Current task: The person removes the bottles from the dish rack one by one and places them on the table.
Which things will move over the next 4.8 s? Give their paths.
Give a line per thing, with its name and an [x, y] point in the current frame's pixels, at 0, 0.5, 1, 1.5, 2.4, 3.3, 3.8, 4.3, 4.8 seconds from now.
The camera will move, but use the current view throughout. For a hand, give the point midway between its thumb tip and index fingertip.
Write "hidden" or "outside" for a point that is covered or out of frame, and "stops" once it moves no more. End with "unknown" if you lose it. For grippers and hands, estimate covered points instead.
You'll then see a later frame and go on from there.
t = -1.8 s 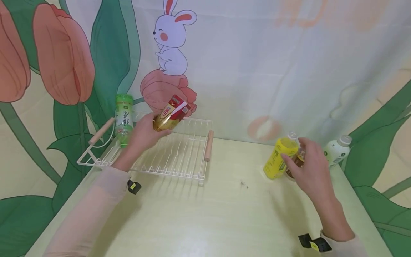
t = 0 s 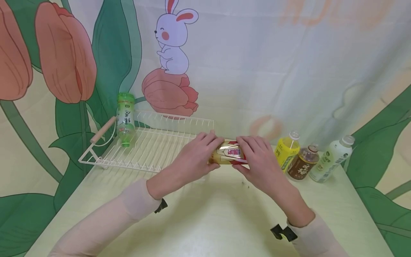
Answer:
red and gold label bottle: [227, 152] [228, 155] [228, 151] [236, 146] [252, 146] [258, 152] [257, 157] stops
left hand: [220, 152] [220, 153] [214, 147] [192, 132] [146, 118] [136, 121] [135, 124] [136, 127] [136, 127]
right hand: [232, 152] [231, 153] [232, 151] [240, 148] [251, 149] [254, 154] [254, 158] stops

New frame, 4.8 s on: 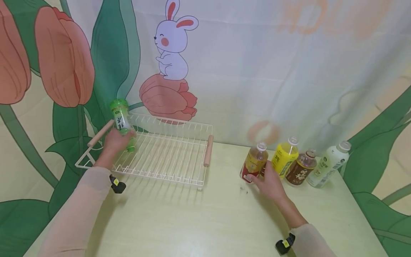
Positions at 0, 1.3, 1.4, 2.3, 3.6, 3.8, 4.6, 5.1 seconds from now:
green tea bottle: [123, 124] [169, 110] [179, 112] [229, 149] [226, 156] [229, 152] [237, 150] [228, 152]
left hand: [135, 131] [168, 119] [174, 121] [213, 149] [215, 150] [209, 140] [185, 150] [186, 168]
right hand: [251, 165] [260, 163] [260, 161] [244, 149] [236, 157] [237, 154] [233, 153] [224, 155]

